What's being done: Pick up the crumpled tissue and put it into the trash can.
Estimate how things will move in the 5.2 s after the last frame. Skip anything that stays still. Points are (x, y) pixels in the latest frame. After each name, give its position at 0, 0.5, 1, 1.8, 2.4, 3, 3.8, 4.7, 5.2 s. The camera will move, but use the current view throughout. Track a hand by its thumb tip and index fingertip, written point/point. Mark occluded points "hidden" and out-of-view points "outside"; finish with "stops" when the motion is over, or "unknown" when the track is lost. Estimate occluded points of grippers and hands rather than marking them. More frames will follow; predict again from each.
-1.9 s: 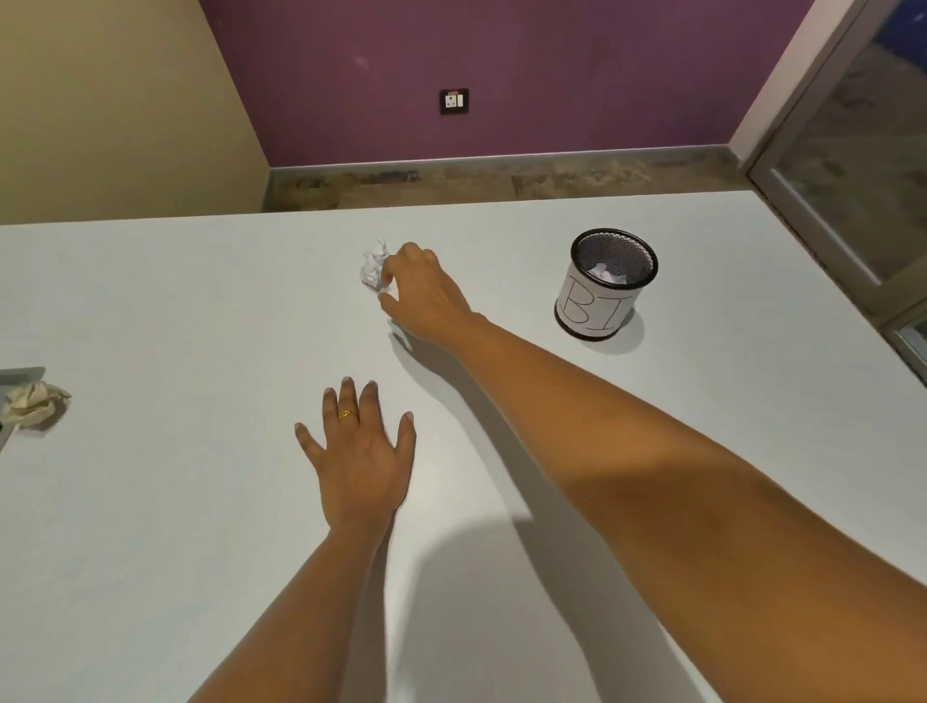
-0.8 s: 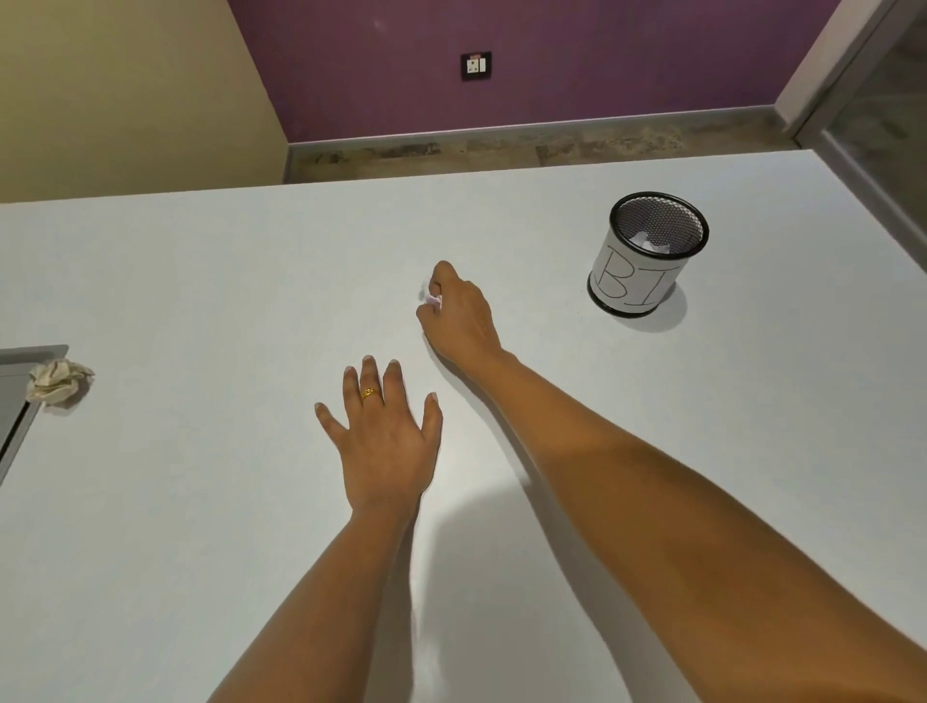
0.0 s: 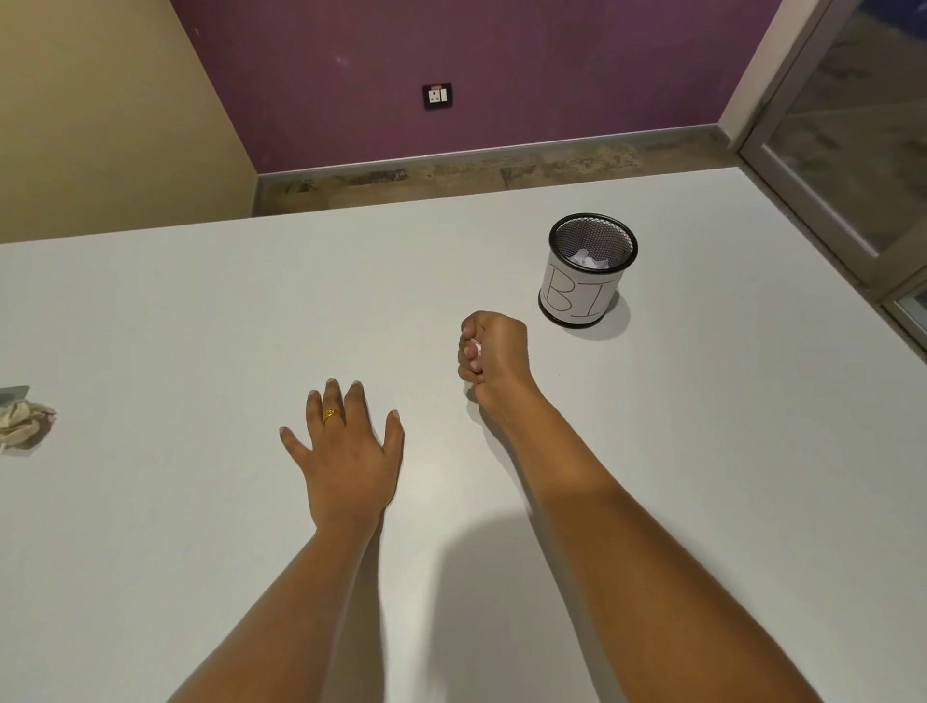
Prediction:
white crumpled tissue: (477, 348) hidden hidden hidden (604, 242) stops
beige crumpled tissue: (23, 423) (23, 423) (23, 423) (23, 423) (23, 423) (23, 423) (23, 423) (34, 462) (220, 442)
left hand: (388, 419)/(352, 395) (386, 419)/(352, 395) (386, 420)/(352, 396) (386, 420)/(352, 396) (386, 420)/(352, 396) (335, 482)/(309, 442) (26, 523)/outside (30, 520)/outside (116, 507)/(76, 476)
right hand: (470, 347)/(469, 340) (472, 266)/(476, 324) (488, 252)/(488, 296) (545, 222)/(578, 214) (461, 395)/(469, 362) (416, 426)/(446, 381) (77, 466)/(88, 398) (36, 457)/(18, 434) (235, 447)/(223, 449)

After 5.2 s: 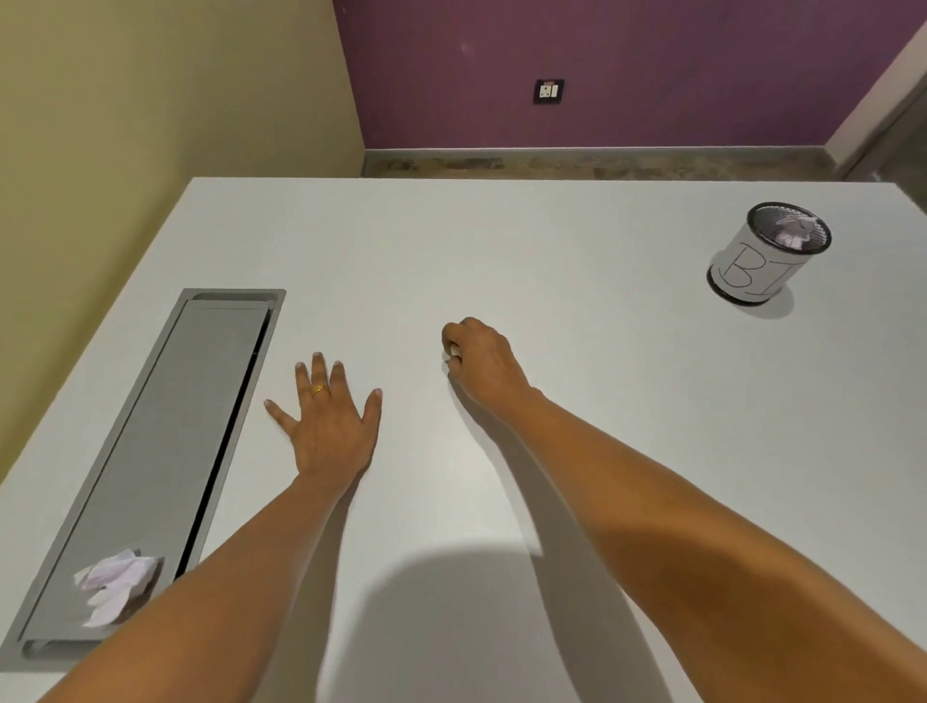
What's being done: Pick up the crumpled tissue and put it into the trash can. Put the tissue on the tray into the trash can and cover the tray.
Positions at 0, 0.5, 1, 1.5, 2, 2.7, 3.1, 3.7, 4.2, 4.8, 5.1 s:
beige crumpled tissue: (452, 352) (624, 339) (723, 297) (800, 214) (771, 233) (782, 235) stops
left hand: (371, 390)/(334, 363) (585, 390)/(554, 358) (612, 384)/(575, 350) (611, 385)/(576, 354) (609, 387)/(575, 355) (599, 449)/(575, 407) (575, 550)/(547, 493) outside/(206, 677) outside outside outside
right hand: (471, 356)/(457, 358) (640, 353)/(643, 364) (712, 285)/(736, 313) (815, 229)/(831, 182) (789, 249)/(779, 237) (724, 438)/(726, 401) (684, 543)/(688, 488) outside/(474, 633) (214, 693)/(207, 621) (89, 619)/(72, 555) (113, 620)/(123, 598)

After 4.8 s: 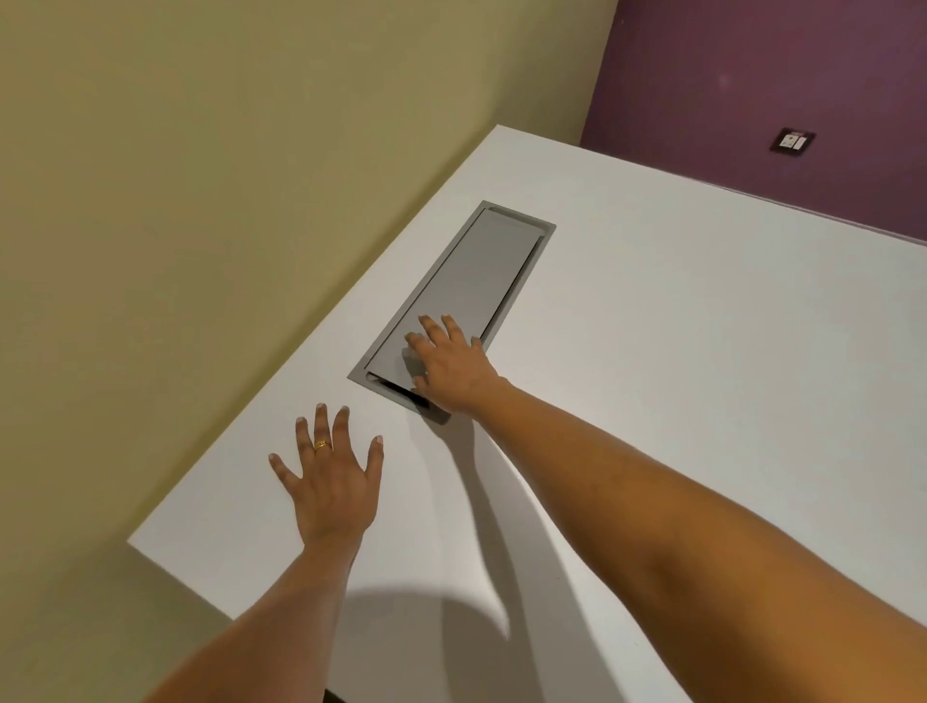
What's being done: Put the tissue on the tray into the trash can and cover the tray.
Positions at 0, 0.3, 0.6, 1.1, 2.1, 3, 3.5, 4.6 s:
white crumpled tissue: (427, 360) (425, 360) hidden hidden hidden hidden hidden outside
left hand: (376, 444)/(339, 414) (375, 442)/(339, 410) (375, 441)/(341, 412) (404, 448)/(370, 422) (796, 505)/(775, 484) (904, 436)/(880, 401) (902, 428)/(874, 391) (900, 429)/(872, 393)
right hand: (416, 373)/(412, 333) (423, 383)/(421, 377) (452, 400)/(451, 400) (591, 441)/(577, 440) outside outside outside outside

